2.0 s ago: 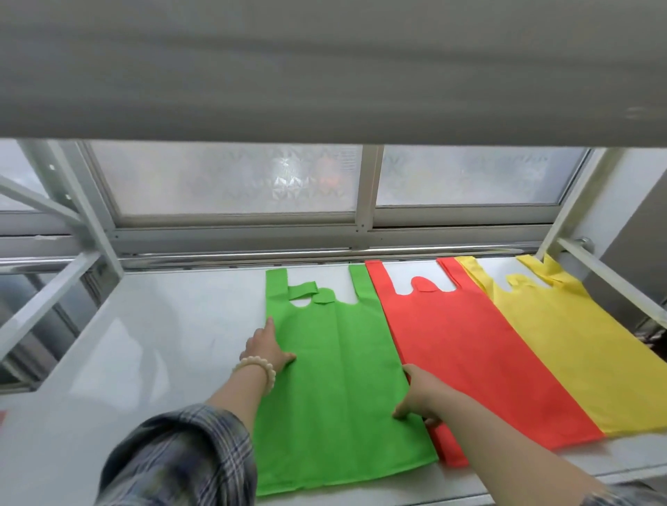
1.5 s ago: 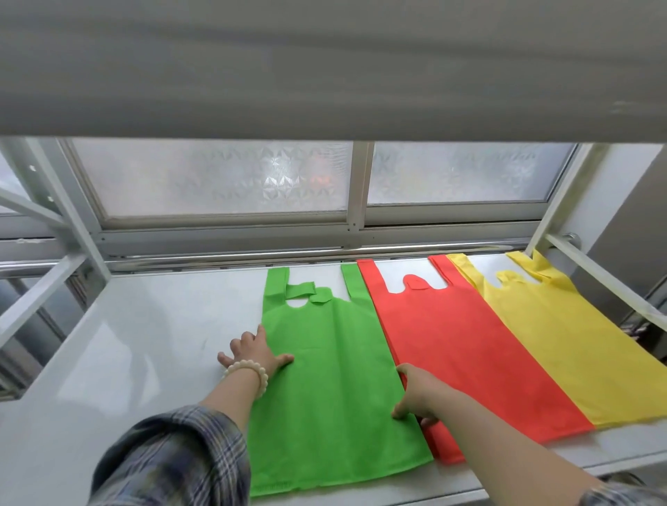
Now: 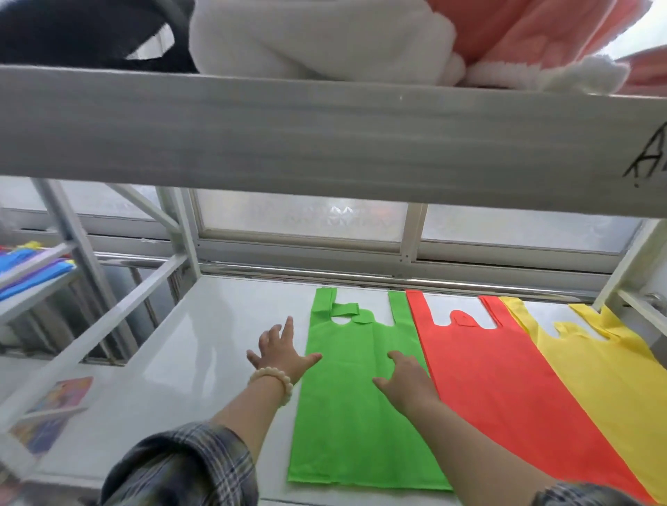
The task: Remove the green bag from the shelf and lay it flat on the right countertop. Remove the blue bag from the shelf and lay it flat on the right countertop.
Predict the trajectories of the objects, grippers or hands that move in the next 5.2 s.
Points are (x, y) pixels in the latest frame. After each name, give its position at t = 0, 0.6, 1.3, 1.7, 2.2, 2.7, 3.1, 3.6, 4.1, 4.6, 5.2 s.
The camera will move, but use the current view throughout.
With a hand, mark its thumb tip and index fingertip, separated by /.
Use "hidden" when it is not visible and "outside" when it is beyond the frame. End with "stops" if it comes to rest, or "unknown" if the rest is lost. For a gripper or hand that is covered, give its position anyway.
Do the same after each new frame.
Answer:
blue non-woven bag: (19, 261) (19, 261) (19, 261) (19, 261) (19, 261) (19, 261) outside outside outside outside outside
left hand: (319, 348)/(287, 311) outside outside outside outside outside outside outside outside outside outside
right hand: (373, 375)/(389, 349) (28, 487)/(75, 417) outside outside outside outside outside outside outside outside outside

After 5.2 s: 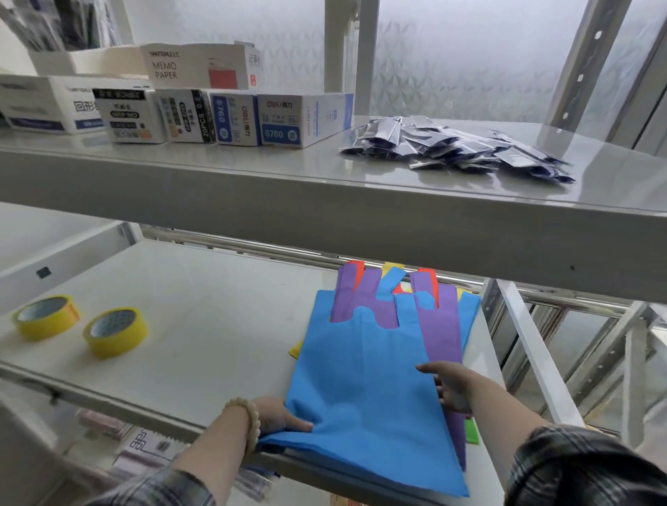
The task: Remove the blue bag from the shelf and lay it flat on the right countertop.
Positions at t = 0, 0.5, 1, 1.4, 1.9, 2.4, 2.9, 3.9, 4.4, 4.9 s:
blue non-woven bag: (367, 391) (361, 404) (361, 407) (367, 395) (367, 389) (358, 395) (363, 371) (352, 453) outside outside
left hand: (321, 423)/(304, 422) (308, 435)/(311, 411) (307, 439)/(302, 395) (312, 426)/(312, 374) (317, 409)/(317, 357) (310, 425)/(308, 377) (303, 401)/(306, 354) outside/(265, 426) outside outside
right hand: (414, 371)/(412, 377) (411, 362)/(419, 336) (406, 367)/(405, 352) (409, 343)/(403, 323) (416, 346)/(423, 307) (389, 353)/(387, 344) (394, 318)/(393, 296) (401, 374)/(398, 335) (512, 493)/(488, 428) outside

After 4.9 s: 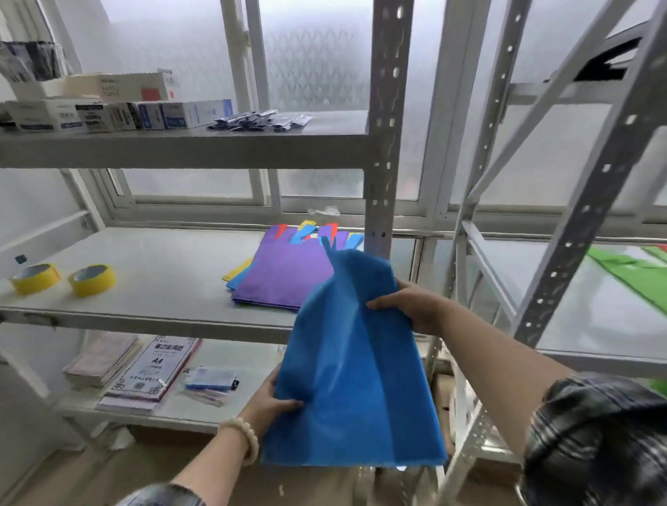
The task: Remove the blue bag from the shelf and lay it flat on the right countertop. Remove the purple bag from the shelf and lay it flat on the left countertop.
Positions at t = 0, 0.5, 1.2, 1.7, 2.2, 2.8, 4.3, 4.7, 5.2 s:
blue non-woven bag: (352, 370) (513, 394) outside (651, 287) (607, 279) (599, 315) (582, 314) (587, 316) (580, 294)
left hand: (311, 412)/(304, 369) (482, 442)/(457, 395) (640, 402)/(615, 367) (646, 310)/(612, 281) (607, 304)/(579, 274) (594, 320)/(555, 291) (578, 314)/(559, 296) (581, 313)/(561, 300) (591, 292)/(560, 276)
right hand: (368, 310)/(360, 288) (560, 334)/(532, 316) outside outside (644, 241)/(627, 229) (633, 279)/(614, 270) (631, 288)/(620, 278) (642, 291)/(625, 279) (601, 266)/(590, 264)

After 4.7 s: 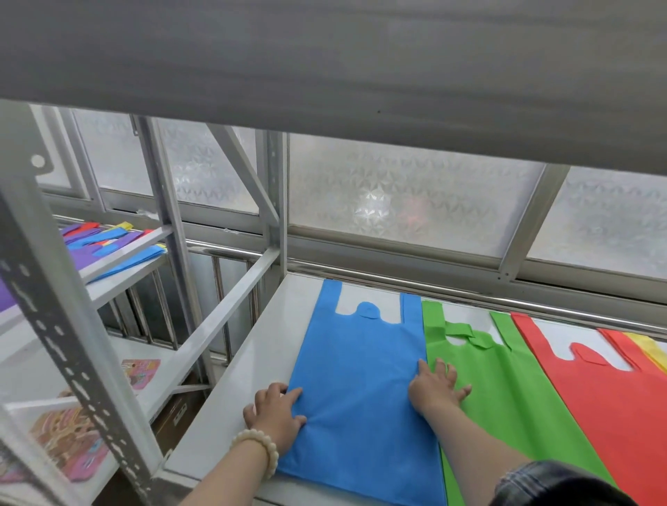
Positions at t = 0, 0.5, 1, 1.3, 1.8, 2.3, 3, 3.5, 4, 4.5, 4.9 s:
blue non-woven bag: (360, 402) (364, 369) (364, 369) (364, 369) (364, 369) (364, 369) (364, 369) (364, 369) (364, 369) hidden hidden
purple non-woven bag: (83, 258) (83, 258) (83, 258) (83, 258) (83, 258) (83, 258) (12, 294) (35, 298) (20, 287) outside outside
left hand: (305, 407)/(301, 379) (290, 382)/(276, 349) (69, 489)/(88, 456) outside outside outside outside outside outside outside outside
right hand: (425, 380)/(422, 357) (353, 339)/(359, 332) (149, 489)/(183, 468) unknown

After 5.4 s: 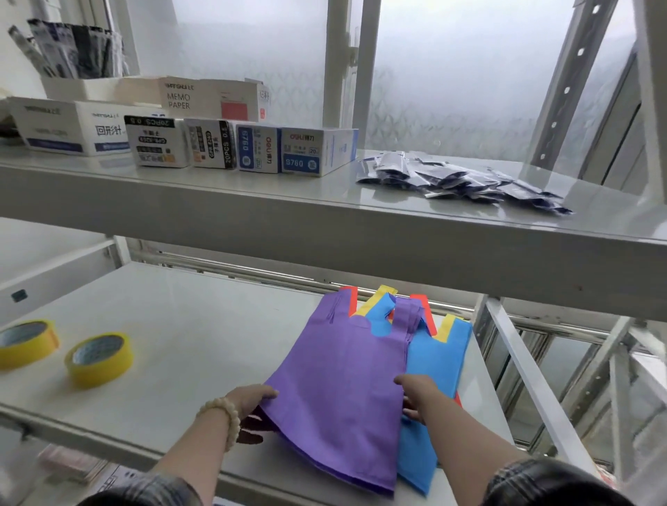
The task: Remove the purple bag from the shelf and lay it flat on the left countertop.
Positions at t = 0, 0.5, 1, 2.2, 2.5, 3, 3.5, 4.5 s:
purple non-woven bag: (342, 394) (343, 400) (336, 408) (209, 360) (209, 378) (207, 367) (169, 362) (204, 364)
yellow tape roll: (99, 359) (99, 359) (99, 359) (99, 359) (99, 359) (99, 359) (73, 347) (80, 352)
left hand: (278, 395)/(274, 407) (290, 409)/(288, 411) (296, 415)/(285, 375) (172, 363)/(181, 323) (173, 381)/(179, 344) (176, 368)/(173, 328) (134, 367)/(133, 328) (172, 369)/(170, 327)
right hand: (394, 385)/(396, 387) (387, 365)/(391, 367) (377, 365)/(377, 343) (272, 326)/(277, 307) (273, 352)/(276, 341) (268, 343)/(275, 337) (237, 341)/(244, 333) (274, 343)/(284, 333)

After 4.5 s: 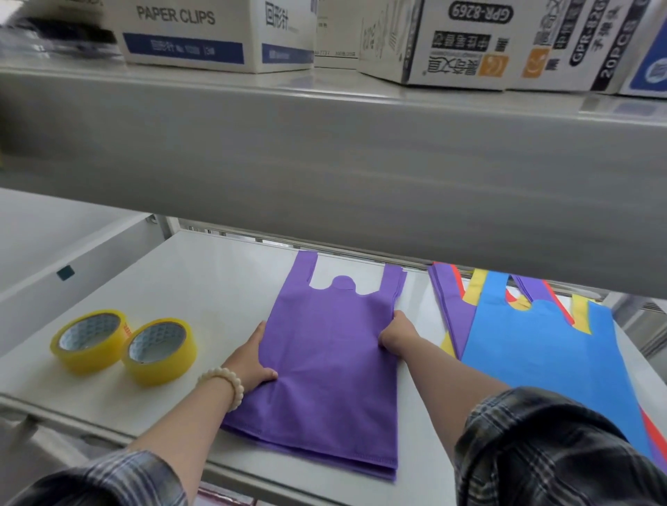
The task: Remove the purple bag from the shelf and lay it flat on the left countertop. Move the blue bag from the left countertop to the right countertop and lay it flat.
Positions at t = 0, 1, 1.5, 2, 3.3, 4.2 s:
blue non-woven bag: (542, 365) (542, 365) (542, 365) (503, 384) (519, 415) (484, 399)
left hand: (279, 372)/(262, 318) (278, 373)/(257, 324) (347, 354)/(320, 307) (475, 386)/(432, 359) (529, 423)/(507, 423) (542, 489)/(503, 409)
right hand: (386, 336)/(390, 321) (394, 339)/(405, 312) (450, 343)/(456, 323) (596, 387)/(601, 384) (619, 387)/(620, 391) (606, 372)/(590, 335)

